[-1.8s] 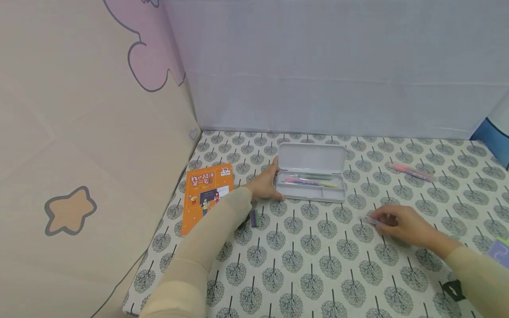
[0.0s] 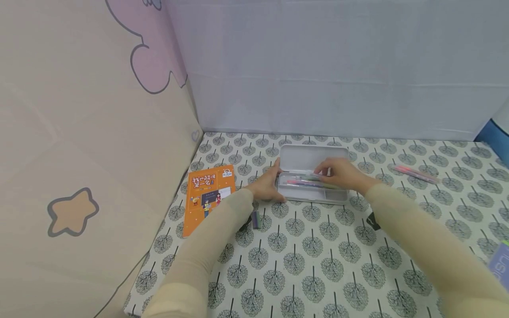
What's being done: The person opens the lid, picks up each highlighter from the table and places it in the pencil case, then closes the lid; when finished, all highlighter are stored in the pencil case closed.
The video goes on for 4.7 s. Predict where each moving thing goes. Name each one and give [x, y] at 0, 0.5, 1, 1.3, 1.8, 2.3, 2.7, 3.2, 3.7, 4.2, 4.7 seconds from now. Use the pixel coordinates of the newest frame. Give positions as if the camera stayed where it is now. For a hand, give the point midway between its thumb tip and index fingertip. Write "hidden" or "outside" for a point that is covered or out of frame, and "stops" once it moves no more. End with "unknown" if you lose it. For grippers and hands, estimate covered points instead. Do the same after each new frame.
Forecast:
pale purple highlighter: [320, 178] [307, 176] [310, 177] stops
right hand: [317, 177] [303, 177] [311, 179] [321, 184] [342, 196] [360, 205] [377, 201] [396, 191] [405, 181] stops

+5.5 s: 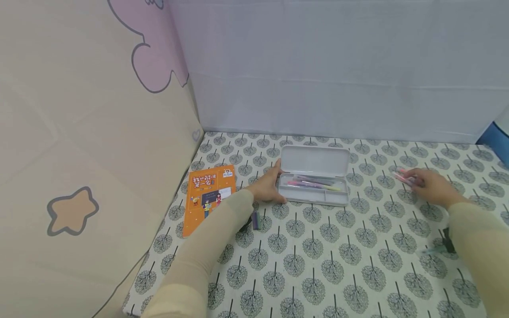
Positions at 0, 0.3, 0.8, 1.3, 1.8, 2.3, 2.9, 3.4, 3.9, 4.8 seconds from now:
pink highlighter: [411, 182] [408, 178] [378, 177] [327, 181] [301, 188] stops
right hand: [406, 181] [401, 177] [369, 175] [326, 180] [297, 188] [292, 189] [307, 188] [340, 185] [367, 181] [405, 181]

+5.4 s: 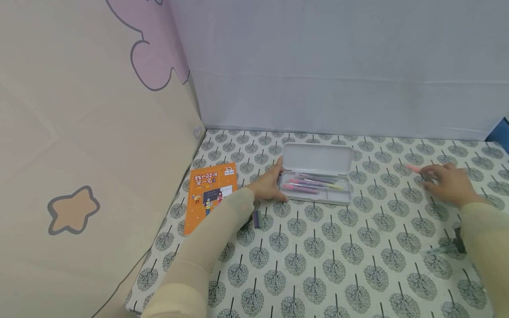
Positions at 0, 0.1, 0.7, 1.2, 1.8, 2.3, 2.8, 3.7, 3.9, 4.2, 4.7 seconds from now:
orange highlighter: [425, 174] [425, 174] [416, 176] [381, 175] [330, 180] [306, 187] [300, 191] [302, 192] stops
right hand: [423, 177] [424, 178] [414, 178] [379, 174] [336, 181] [304, 188] [296, 188] [302, 190] [305, 190] [314, 192] [344, 197]

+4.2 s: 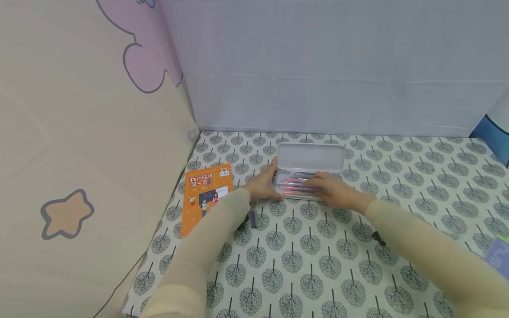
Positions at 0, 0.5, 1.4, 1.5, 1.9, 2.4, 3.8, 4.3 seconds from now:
pale green highlighter: [438, 240] [438, 240] [438, 240] [438, 240] [438, 240] [434, 236] [341, 191] [319, 187]
right hand: [309, 190] [338, 194] [395, 208] [402, 212] [418, 227] [419, 238] [335, 196] [315, 190]

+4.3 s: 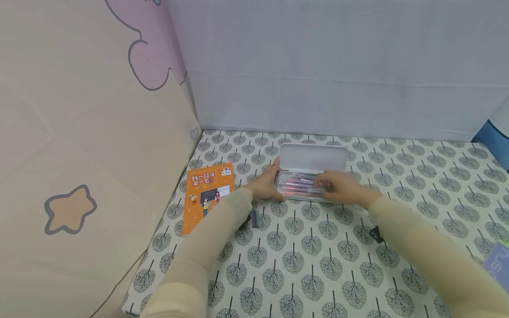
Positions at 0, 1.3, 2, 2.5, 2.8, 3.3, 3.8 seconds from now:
pale green highlighter: [321, 188] [296, 189] [300, 190] stops
left hand: [280, 178] [280, 178] [280, 177] [281, 177] [280, 178] [282, 177] [284, 166]
right hand: [317, 191] [290, 190] [307, 188] [339, 185] [349, 184] [353, 181] [348, 167]

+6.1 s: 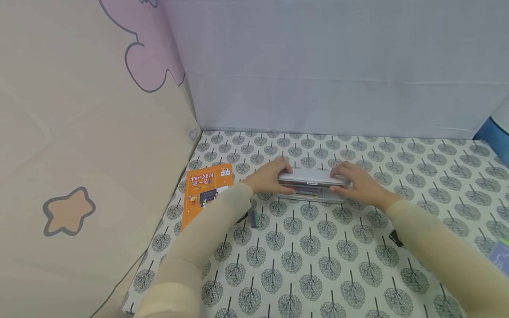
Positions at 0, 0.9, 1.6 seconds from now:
right hand: [329, 183] [327, 196] unknown

